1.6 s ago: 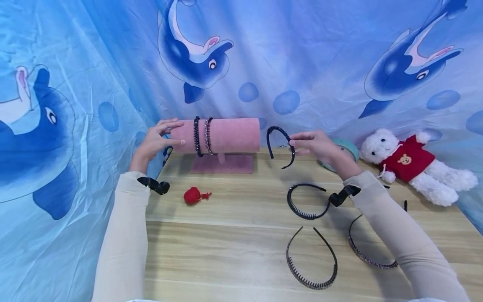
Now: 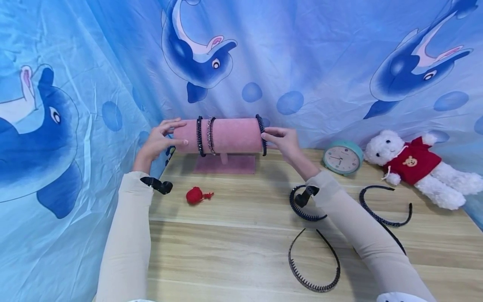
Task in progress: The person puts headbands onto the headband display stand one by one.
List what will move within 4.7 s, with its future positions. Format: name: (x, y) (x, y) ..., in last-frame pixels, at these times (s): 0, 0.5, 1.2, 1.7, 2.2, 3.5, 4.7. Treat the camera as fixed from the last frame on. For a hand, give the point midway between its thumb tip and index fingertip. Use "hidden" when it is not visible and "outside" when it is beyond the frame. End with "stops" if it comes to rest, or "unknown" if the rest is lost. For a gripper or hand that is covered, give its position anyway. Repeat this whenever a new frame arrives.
black toothed headband: (263, 133) (262, 133) (259, 134) (259, 134) (259, 135) (251, 135) (232, 135)
right hand: (259, 132) (259, 130) (256, 130) (257, 125) (254, 124) (245, 131) (225, 130)

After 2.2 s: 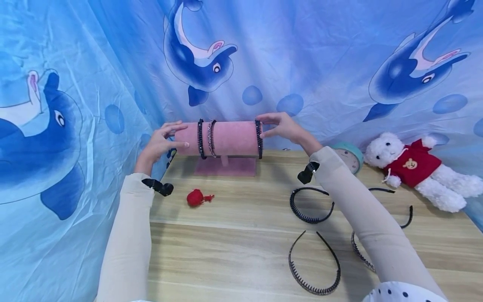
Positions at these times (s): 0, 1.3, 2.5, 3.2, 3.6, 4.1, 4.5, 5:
black toothed headband: (259, 138) (251, 137) (233, 138) (222, 138) stops
right hand: (254, 126) (245, 134) (226, 133) (215, 132) (211, 132) (215, 132) (243, 146) (282, 186)

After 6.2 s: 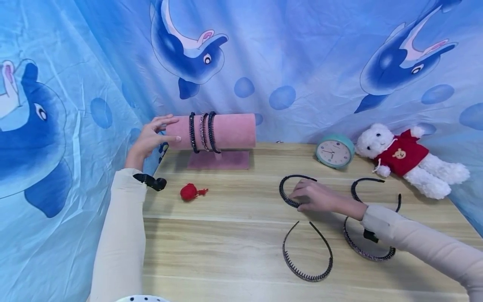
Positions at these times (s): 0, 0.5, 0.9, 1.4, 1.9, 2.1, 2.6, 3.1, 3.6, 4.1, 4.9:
black toothed headband: (289, 201) (283, 198) (280, 196) (281, 194) (283, 178) (286, 171) (288, 155) (282, 140) (271, 130) (262, 128) (255, 129)
right hand: (290, 206) (284, 202) (283, 200) (287, 196) (289, 182) (289, 174) (290, 158) (282, 142) (271, 131) (260, 128) (251, 126)

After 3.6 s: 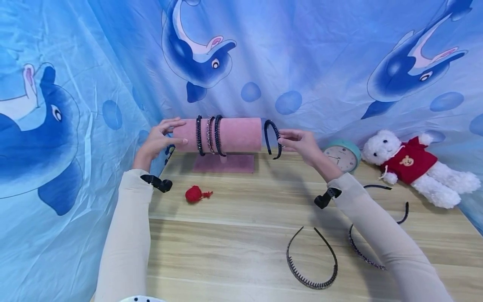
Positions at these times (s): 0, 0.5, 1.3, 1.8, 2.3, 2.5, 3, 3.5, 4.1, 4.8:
black toothed headband: (277, 134) (268, 132) (261, 133) (260, 133) (259, 133) stops
right hand: (276, 136) (266, 132) (257, 130) (256, 129) (256, 132) (255, 132) (256, 130) (254, 127) (254, 129) (253, 131)

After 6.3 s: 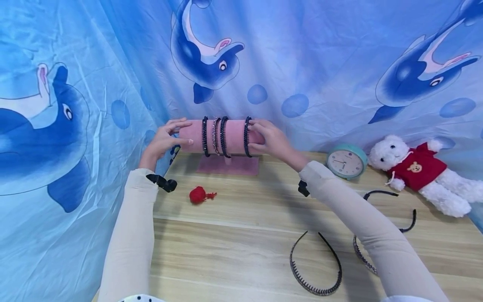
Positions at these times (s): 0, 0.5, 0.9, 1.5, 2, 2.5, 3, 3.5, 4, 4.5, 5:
black toothed headband: (246, 137) (240, 137) (234, 137) (229, 137) stops
brownish toothed headband: (314, 291) (314, 291) (314, 291) (314, 291) (314, 291) (314, 291) (314, 291) (314, 291) (314, 290) (315, 277) (306, 246)
right hand: (244, 137) (238, 137) (232, 136) (227, 135) (230, 138) (251, 176) (286, 238) (292, 271) (292, 277) (293, 253) (298, 223)

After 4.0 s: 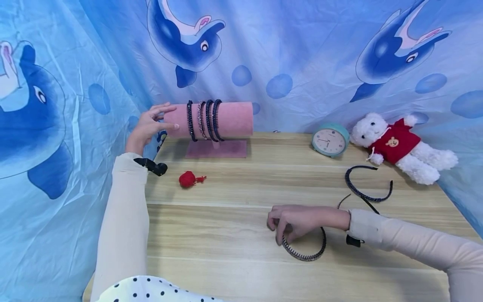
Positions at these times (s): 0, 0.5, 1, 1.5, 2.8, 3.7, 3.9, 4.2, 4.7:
brownish toothed headband: (300, 257) (301, 246) (292, 219) (284, 201) (292, 141) (285, 111) (281, 110) (272, 111) (256, 113)
right hand: (280, 248) (280, 226) (285, 198) (288, 178) (303, 149) (287, 124) (281, 121) (270, 118) (255, 118)

